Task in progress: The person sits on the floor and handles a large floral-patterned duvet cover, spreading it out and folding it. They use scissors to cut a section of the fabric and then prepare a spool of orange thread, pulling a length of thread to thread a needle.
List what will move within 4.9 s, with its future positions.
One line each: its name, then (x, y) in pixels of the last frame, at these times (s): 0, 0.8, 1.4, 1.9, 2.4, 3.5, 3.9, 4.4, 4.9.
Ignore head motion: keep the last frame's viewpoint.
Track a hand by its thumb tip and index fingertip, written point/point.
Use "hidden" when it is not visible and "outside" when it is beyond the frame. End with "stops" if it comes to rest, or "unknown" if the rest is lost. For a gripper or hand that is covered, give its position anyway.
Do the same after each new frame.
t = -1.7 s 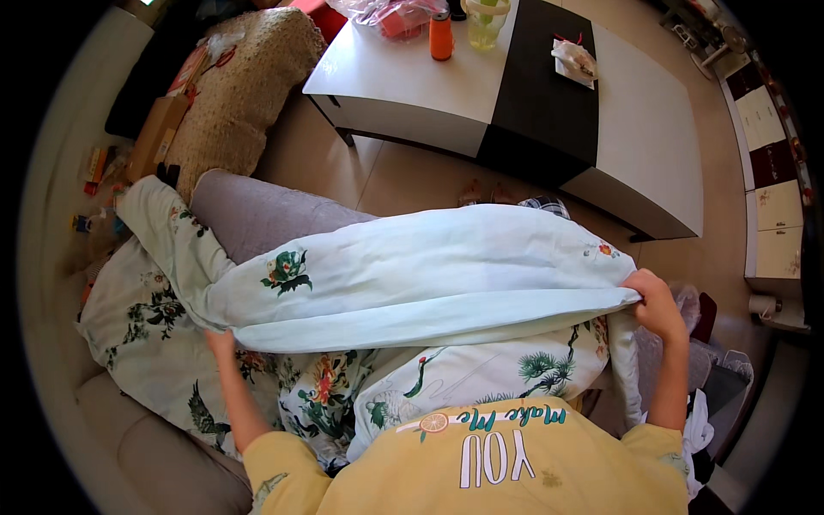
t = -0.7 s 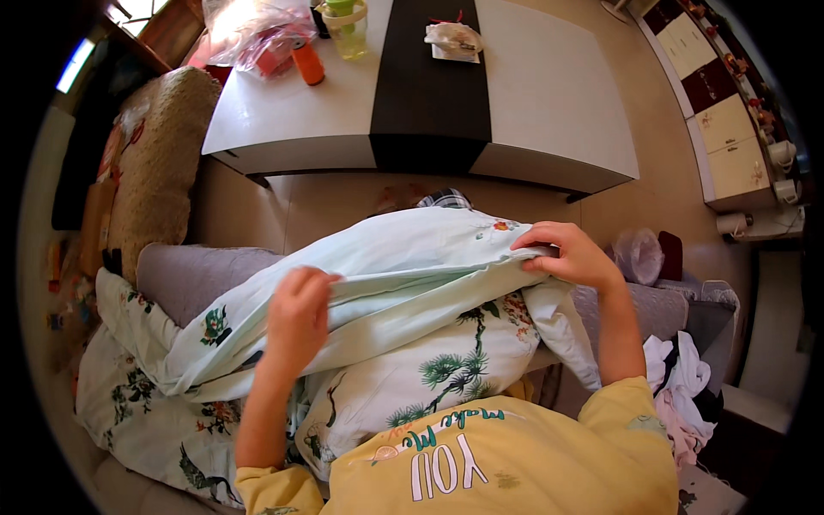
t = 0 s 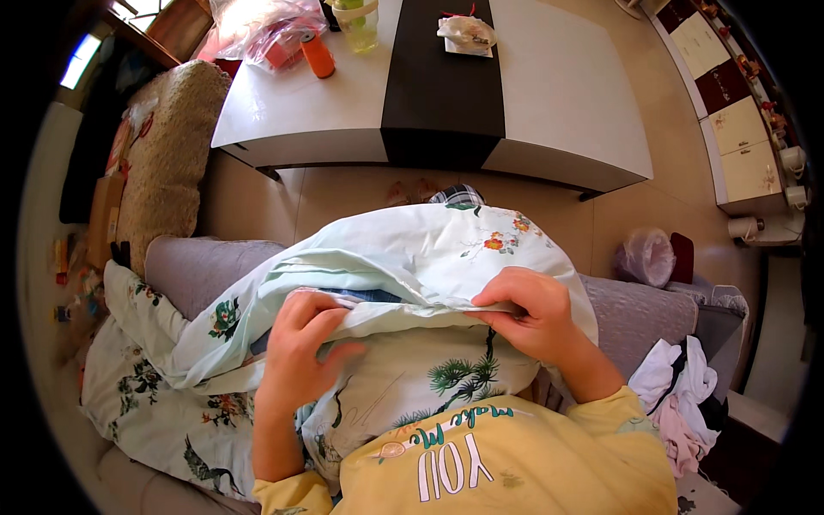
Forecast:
pale green floral duvet cover: (360, 341) (355, 346) (342, 345) (348, 364) (339, 348) (343, 344) (343, 348) (325, 338) (306, 284)
left hand: (350, 343)/(347, 321) (359, 288)/(359, 297) (311, 258)/(319, 271) (406, 301)/(405, 290) (335, 276)/(347, 245) (324, 256)/(325, 255) (338, 265)/(343, 243) (301, 262)/(313, 263) (391, 236)/(388, 236)
right hand: (476, 314)/(480, 303) (469, 329)/(475, 320) (470, 313)/(475, 305) (476, 294)/(478, 292) (482, 278)/(482, 277) (483, 280)/(483, 278) (484, 284)/(486, 282) (479, 278)/(481, 276) (430, 239)/(436, 244)

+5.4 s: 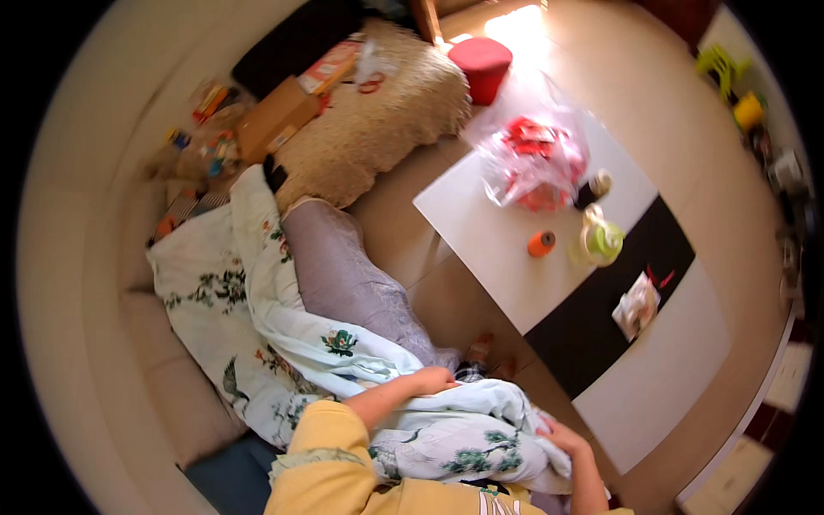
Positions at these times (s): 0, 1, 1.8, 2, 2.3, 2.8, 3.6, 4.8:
pale green floral duvet cover: (341, 360) (246, 290) (298, 308) (327, 307) (373, 369) (407, 379) (384, 393) (391, 396)
red-handled scissors: (368, 82) (359, 84) (351, 134) (391, 226) (503, 363) (525, 421) (496, 411) (481, 426)
left hand: (460, 389)/(449, 389) (335, 313)/(336, 323) (346, 295)/(344, 301) (353, 295)/(351, 301) (406, 349)/(404, 350) (502, 391)/(507, 389) (366, 451)/(367, 447) (473, 418)/(481, 402)
right hand: (533, 432)/(537, 417) (388, 95)/(387, 94) (367, 162)/(375, 162) (398, 266)/(407, 264) (497, 386)/(505, 377) (514, 411)/(529, 409) (496, 408)/(501, 403) (479, 426)/(492, 424)

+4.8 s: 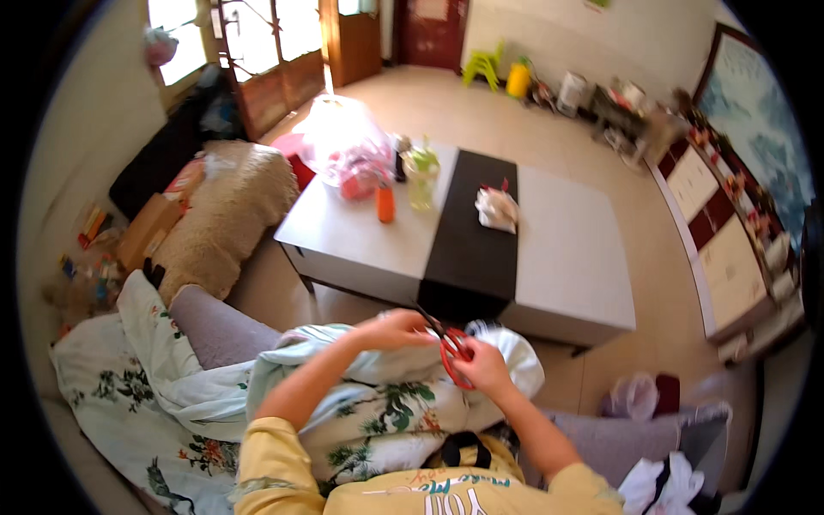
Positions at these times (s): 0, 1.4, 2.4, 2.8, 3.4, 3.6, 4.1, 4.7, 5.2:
pale green floral duvet cover: (335, 393) (296, 379) (359, 400) (359, 398) (332, 382) (329, 374) (311, 412) (310, 403) (280, 428)
red-handled scissors: (449, 345) (453, 251) (446, 251) stops
left hand: (433, 341)/(429, 331) (423, 353)/(420, 343) (384, 359)/(376, 326) (375, 459)/(385, 407) (289, 360)/(289, 361) (193, 379)/(198, 378) (463, 425)/(455, 441) (370, 388)/(373, 373) (263, 422)/(255, 398)
right hand: (451, 360)/(463, 354) (459, 265)/(462, 255) (543, 352)/(554, 340) (556, 384)/(548, 388) (507, 322)/(495, 312) (501, 304)/(477, 300) (588, 341)/(587, 342) (580, 326)/(580, 320) (455, 333)/(455, 328)

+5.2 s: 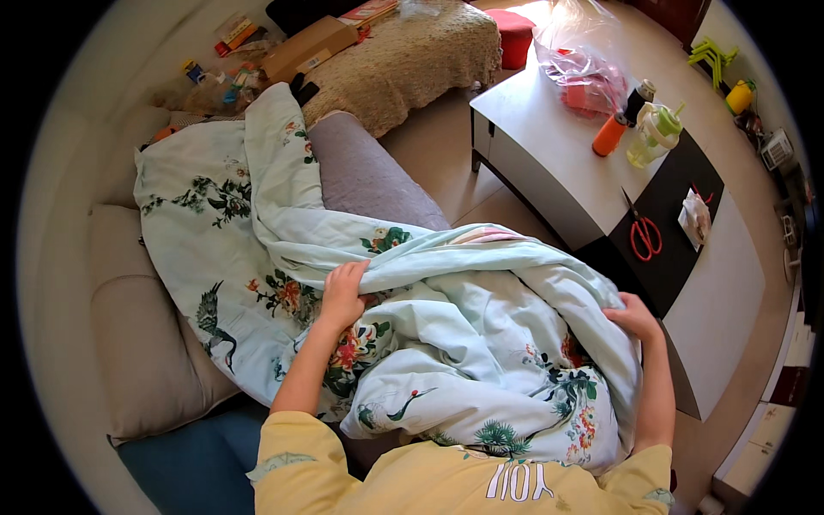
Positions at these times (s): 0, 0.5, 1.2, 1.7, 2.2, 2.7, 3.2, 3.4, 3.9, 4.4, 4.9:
pale green floral duvet cover: (380, 309) (419, 313) (388, 315) (391, 305) (460, 323) (475, 329) (461, 323) (457, 323) (445, 320) (439, 323) (437, 323)
left hand: (363, 292)/(368, 265) (395, 249)/(400, 238) (308, 250)/(302, 228) (275, 183)/(281, 178) (324, 238)/(330, 214) (460, 276)/(463, 273) (448, 278)/(453, 278) (420, 246)/(425, 243) (423, 258)/(427, 248) (439, 333)/(447, 311) (414, 330)/(421, 328)
right hand: (603, 313)/(603, 306) (728, 387)/(736, 383) (668, 395)/(674, 394) (684, 393)/(682, 404) (645, 380)/(647, 390) (651, 373)/(650, 374) (627, 369)/(631, 365) (637, 360)/(642, 358) (627, 353)/(639, 337) (555, 353)/(560, 335) (577, 388)/(580, 383)

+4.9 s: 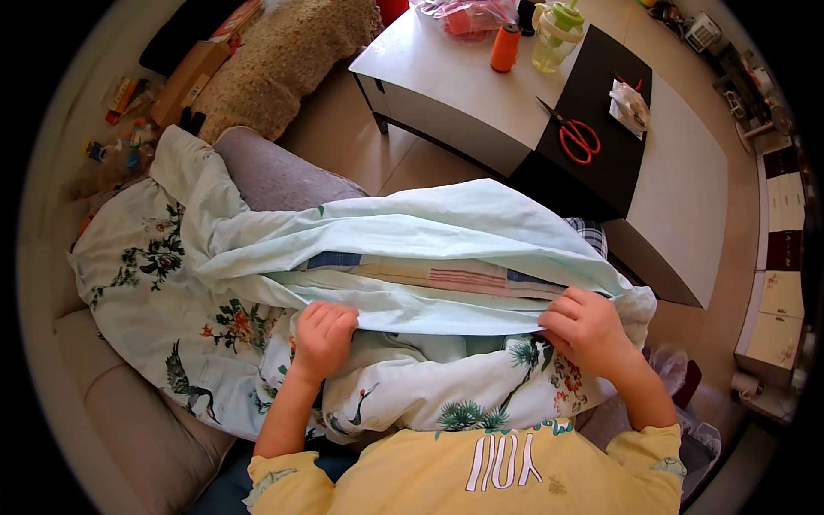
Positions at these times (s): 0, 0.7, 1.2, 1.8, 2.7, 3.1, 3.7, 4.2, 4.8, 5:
pale green floral duvet cover: (367, 309) (347, 305) (330, 309) (319, 307) (313, 313) stops
left hand: (351, 322)/(356, 318) (289, 262)/(298, 248) (274, 280)/(277, 272) (265, 272)/(268, 259) (229, 237)/(223, 229) (219, 250)/(216, 252) (217, 250)/(216, 246) (227, 248)/(216, 259) (259, 229)/(259, 225) (213, 242)/(216, 237)
right hand: (549, 331)/(550, 325) (585, 280)/(588, 244) (551, 201)/(556, 208) (531, 246)/(543, 228) (540, 202)/(552, 209) (542, 214)/(555, 212) (552, 201)/(565, 199) (561, 195)/(571, 194) (572, 199)/(582, 199) (572, 201)/(584, 200)

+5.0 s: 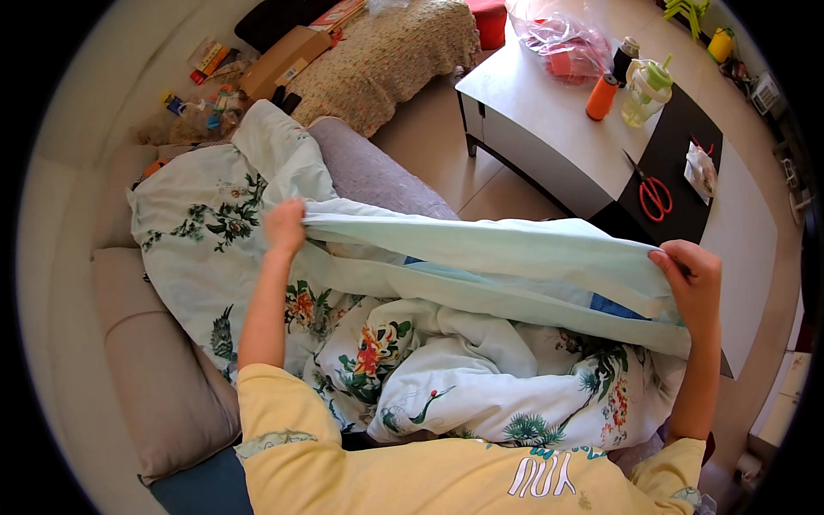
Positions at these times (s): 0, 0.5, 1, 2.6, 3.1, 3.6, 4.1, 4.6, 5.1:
pale green floral duvet cover: (393, 309) (392, 311) (395, 309) (393, 316) (504, 323) (569, 348) (603, 357) (612, 356) (615, 351)
left hand: (295, 220)/(299, 216) (284, 250)/(279, 237) (263, 243)/(264, 234) (261, 266)/(265, 258) (264, 255)/(265, 252) (582, 361)/(599, 340) (619, 317)/(620, 317) (623, 375)/(646, 358) (644, 366)/(657, 363)
right hand: (654, 255)/(662, 256) (653, 311)/(645, 301) (679, 331)/(668, 327) (683, 360)/(692, 345) (685, 372)/(691, 364) (681, 365)/(685, 359) (681, 368)/(686, 360) (682, 370)/(691, 367) (678, 381)/(688, 379)

